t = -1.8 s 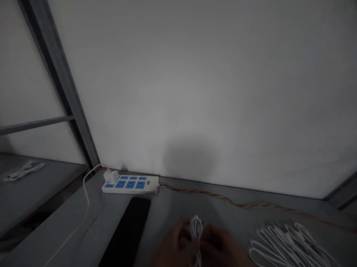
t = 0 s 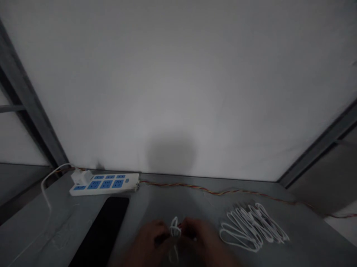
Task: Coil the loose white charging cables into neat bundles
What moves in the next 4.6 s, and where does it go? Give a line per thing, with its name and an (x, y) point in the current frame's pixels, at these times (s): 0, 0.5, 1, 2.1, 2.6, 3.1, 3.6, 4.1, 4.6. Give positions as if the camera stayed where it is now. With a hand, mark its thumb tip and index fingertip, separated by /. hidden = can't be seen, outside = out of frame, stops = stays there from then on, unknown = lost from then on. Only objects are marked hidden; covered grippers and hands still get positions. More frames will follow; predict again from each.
white charging cable: (175, 237) (176, 236) (258, 218) (252, 220) stops
white charging cable: (240, 231) (240, 231) (240, 231) (178, 223) (180, 236) (182, 237) (185, 238) (185, 239) (180, 240)
left hand: (176, 236)/(177, 245) (174, 230)/(175, 246) (173, 249)/(180, 247) (164, 235)/(174, 220) (164, 235)/(171, 231) (169, 250)/(181, 242) (173, 262)/(176, 259) (172, 255)/(173, 259) (173, 258)/(173, 250)
right hand: (178, 237)/(176, 239) (177, 238)/(174, 225) (255, 206)/(253, 203) (197, 235)/(188, 235) unknown

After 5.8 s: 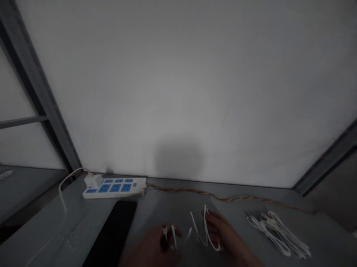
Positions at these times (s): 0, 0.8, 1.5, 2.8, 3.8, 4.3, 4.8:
white charging cable: (194, 228) (185, 225) (182, 225) (183, 224) (183, 220) stops
right hand: (199, 212)/(205, 220) (202, 214)/(198, 218) (199, 228)/(191, 221) (199, 230)/(192, 226) (202, 227)/(196, 224) (203, 227)/(196, 224) (203, 226)/(198, 227)

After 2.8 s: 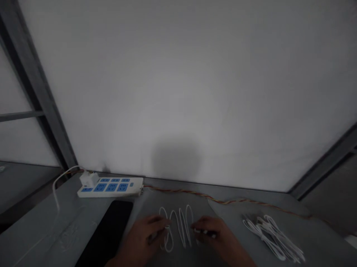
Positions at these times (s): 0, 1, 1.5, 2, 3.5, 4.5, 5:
white charging cable: (179, 226) (180, 222) (179, 221) (180, 222) (182, 217) (184, 209) (182, 211)
left hand: (166, 229)/(175, 223) (162, 223)/(170, 220) (163, 223)/(171, 221) (161, 220)/(167, 217) (152, 202)/(153, 208) (147, 195)/(145, 206) (149, 199)/(148, 200)
right hand: (195, 233)/(188, 229) (199, 229)/(192, 226) (199, 230)/(192, 226) (199, 229)/(194, 229) (214, 205)/(217, 217) (225, 200)/(219, 204) (221, 202)/(216, 208)

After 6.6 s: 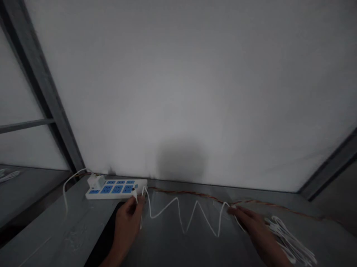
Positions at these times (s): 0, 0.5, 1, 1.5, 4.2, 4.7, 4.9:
white charging cable: (185, 219) (188, 239) (184, 237) (184, 234) (184, 237) (180, 236) (179, 236)
left hand: (145, 195)/(144, 205) (165, 226)/(165, 219) (180, 259)/(179, 220) (173, 253)/(186, 228) (184, 243)/(189, 239) outside outside
right hand: (230, 207)/(230, 214) (203, 223)/(215, 235) (187, 233)/(185, 229) (187, 238)/(186, 224) (187, 236)/(183, 219) (179, 246)/(188, 261) (180, 252)/outside

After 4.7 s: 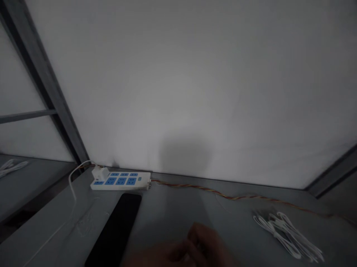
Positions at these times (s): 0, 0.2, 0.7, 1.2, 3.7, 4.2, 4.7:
white charging cable: (184, 228) (183, 228) (179, 227) (178, 223) (189, 226) (185, 227) (190, 229)
left hand: (194, 266)/(199, 264) (187, 262)/outside (184, 226)/(184, 242) (176, 223)/(182, 232) (175, 236)/(186, 227) (180, 237)/(187, 222) (180, 241)/(191, 236)
right hand: (183, 238)/(192, 252) (184, 244)/(191, 260) (219, 202)/(217, 199) (220, 204)/(219, 210) unknown

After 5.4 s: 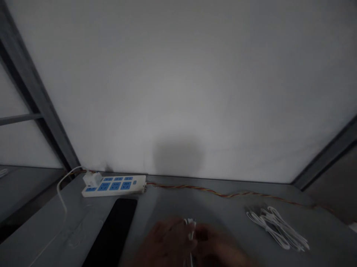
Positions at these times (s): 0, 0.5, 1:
white charging cable: (191, 237) (195, 250) (183, 237)
left hand: (186, 253)/(196, 241) (181, 243)/(188, 239) (182, 234)/(182, 238)
right hand: (194, 251)/(187, 237) (192, 248)/(192, 243) (184, 237)/(184, 240)

